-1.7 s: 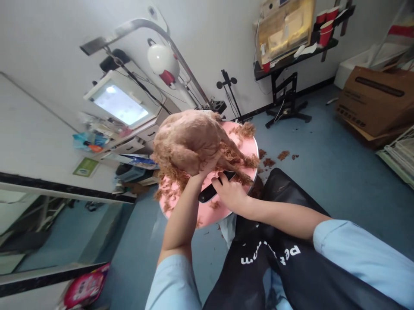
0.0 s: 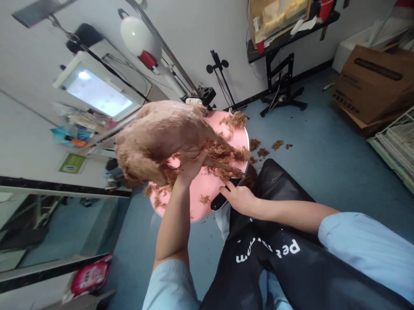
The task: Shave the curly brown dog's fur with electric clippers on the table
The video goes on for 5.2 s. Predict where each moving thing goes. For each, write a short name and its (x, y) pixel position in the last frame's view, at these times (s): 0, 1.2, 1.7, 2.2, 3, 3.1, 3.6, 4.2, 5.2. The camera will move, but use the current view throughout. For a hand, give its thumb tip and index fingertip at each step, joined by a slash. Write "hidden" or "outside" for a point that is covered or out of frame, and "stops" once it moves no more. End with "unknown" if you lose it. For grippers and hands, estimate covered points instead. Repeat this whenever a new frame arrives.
black and white electric clippers: (225, 194) (207, 169) (205, 168) (210, 179) (215, 185) (215, 186) (219, 178) (222, 179) (208, 174)
partly shaved brown dog: (168, 138) (164, 149) (164, 147) (163, 145) (165, 148) (164, 148) (164, 148) (163, 149) (165, 168)
left hand: (207, 149)/(202, 143) (189, 164)/(195, 166) unknown
right hand: (229, 192)/(220, 188) (201, 165)/(206, 169) (196, 166)/(203, 170) (205, 181)/(209, 183) unknown

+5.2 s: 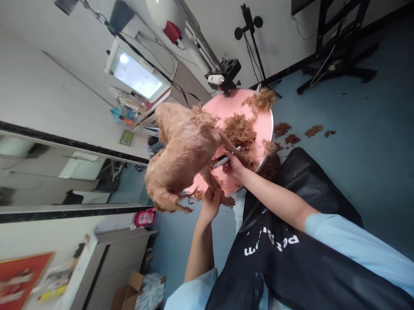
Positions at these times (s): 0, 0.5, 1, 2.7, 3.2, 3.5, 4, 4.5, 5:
black and white electric clippers: (224, 159) (218, 165) hidden (216, 172) (237, 170) (234, 174) (248, 171) (249, 166) (251, 170)
partly shaved brown dog: (184, 150) (176, 154) (175, 151) (173, 148) (177, 148) (178, 148) (180, 146) (178, 145) (177, 144)
left hand: (222, 190)/(220, 193) (219, 196)/(219, 202) (227, 205)/(224, 207) (208, 181)/(206, 180) (212, 187)/(212, 186) (217, 186)/(215, 184) (218, 185)/(215, 185) (222, 185)/(223, 181) (223, 185)/(223, 181)

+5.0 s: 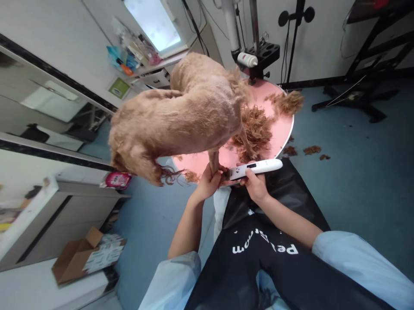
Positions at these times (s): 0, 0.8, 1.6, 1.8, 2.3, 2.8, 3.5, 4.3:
black and white electric clippers: (256, 169) (251, 159) (261, 171) (255, 172) (257, 167) (257, 164) (256, 166) (244, 164)
partly shaved brown dog: (188, 115) (187, 116) (189, 109) (189, 105) (203, 98) (201, 103) (195, 107) (194, 103)
left hand: (222, 174)/(222, 170) (226, 173)/(221, 169) (226, 172)/(223, 166) (226, 172)/(225, 168) (226, 173)/(227, 171) (229, 175)/(226, 170) stops
right hand: (244, 169)/(247, 166) (241, 166)/(240, 165) (248, 172)/(252, 170) (252, 174)/(252, 166) (246, 178)/(244, 167) (246, 176)/(248, 161) (248, 177)/(250, 163) (239, 175)/(239, 164)

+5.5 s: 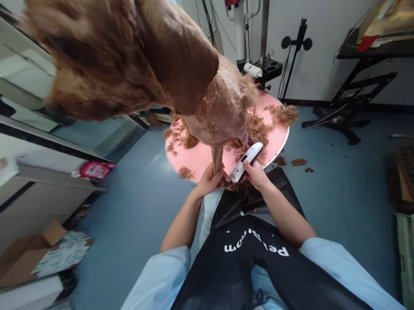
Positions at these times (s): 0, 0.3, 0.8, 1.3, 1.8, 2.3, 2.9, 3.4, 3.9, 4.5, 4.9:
black and white electric clippers: (246, 161) (248, 161) (258, 168) (261, 171) (239, 157) (246, 162) (237, 161) (233, 164) (239, 159) (246, 162) (251, 154)
partly shaved brown dog: (206, 93) (207, 92) (211, 96) (213, 93) (203, 97) (207, 97) (209, 93) (211, 92) (211, 93) (204, 98) (197, 103)
left hand: (226, 171)/(221, 169) (227, 171)/(222, 169) (227, 170)/(222, 167) (228, 167)/(226, 168) (227, 180)/(223, 167) (230, 185)/(228, 165) (232, 195)/(227, 205) (234, 198)/(227, 204) (231, 197)/(232, 187) (223, 208)/(224, 203) (204, 239)/(201, 234)
right hand: (238, 160)/(243, 162) (236, 161)/(242, 163) (246, 168)/(247, 169) (252, 175)/(254, 167) (234, 160)/(235, 156) (241, 165)/(238, 163) (232, 166)/(232, 161) (231, 175)/(228, 164) (229, 166)/(232, 165) (241, 167)/(240, 157) (244, 162)/(244, 148)

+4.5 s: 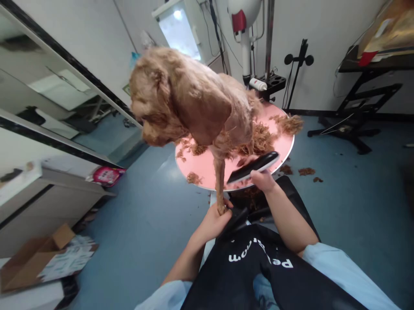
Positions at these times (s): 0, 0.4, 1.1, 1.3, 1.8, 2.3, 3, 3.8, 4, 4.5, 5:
black and white electric clippers: (253, 168) (259, 161) (249, 156) (243, 156) (230, 161) (236, 168) (244, 178) (269, 188) (198, 133) (194, 116) (204, 132)
partly shaved brown dog: (214, 109) (208, 115) (207, 118) (206, 116) (205, 119) (204, 118) (211, 118) (249, 97) (236, 92) (219, 103) (225, 100)
left hand: (230, 214)/(231, 209) (212, 244)/(208, 238) (201, 259)/(196, 251) (198, 262)/(196, 253) (197, 264)/(199, 257) (200, 264)/(201, 256) (201, 208)/(222, 216) (282, 165)/(281, 166) (271, 184)/(274, 188) (256, 195)/(260, 197) (245, 200)/(251, 197)
right hand: (249, 173)/(247, 163) (252, 168)/(251, 155) (243, 158)/(244, 153) (238, 161)/(241, 154) (230, 158)/(229, 158) unknown

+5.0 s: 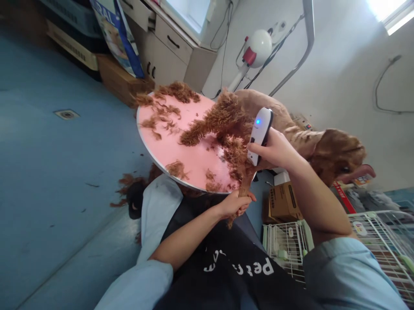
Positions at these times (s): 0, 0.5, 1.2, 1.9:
black and white electric clippers: (259, 136) (245, 142) (288, 148) (243, 142)
partly shaved brown dog: (272, 123) (264, 124) stops
left hand: (251, 202)/(254, 201) (247, 204)/(250, 202) (235, 211)/(239, 208) (233, 207)/(236, 203)
right hand: (250, 145)/(254, 138) (239, 152)/(241, 145) (260, 157)/(261, 154) (234, 156)/(237, 150)

